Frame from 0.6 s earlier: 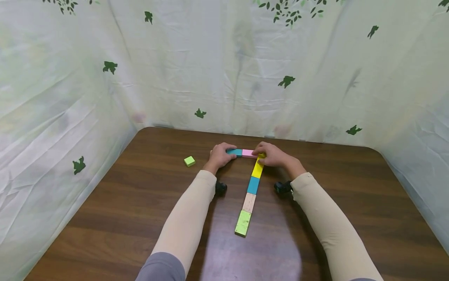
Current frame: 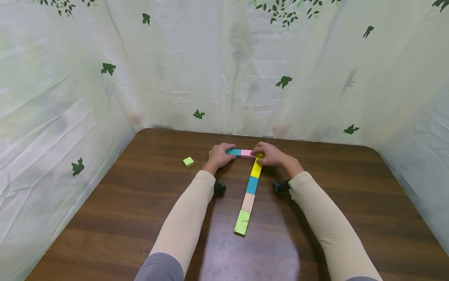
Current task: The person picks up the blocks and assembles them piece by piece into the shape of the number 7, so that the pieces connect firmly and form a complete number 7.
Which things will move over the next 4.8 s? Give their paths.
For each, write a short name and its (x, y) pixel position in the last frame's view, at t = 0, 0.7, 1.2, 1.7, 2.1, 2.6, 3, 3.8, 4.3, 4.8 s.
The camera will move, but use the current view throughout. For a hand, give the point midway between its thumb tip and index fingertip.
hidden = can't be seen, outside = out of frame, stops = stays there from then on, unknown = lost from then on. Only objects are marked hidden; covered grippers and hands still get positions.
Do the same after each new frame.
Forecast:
small lime green block: (188, 162) (188, 162) (188, 162) (189, 163) (189, 163) (192, 159) (204, 154) (217, 151) stops
left hand: (229, 150) (187, 157) (183, 159) (183, 162) (183, 162) (187, 159) (198, 155) (212, 151) (216, 151) (216, 151)

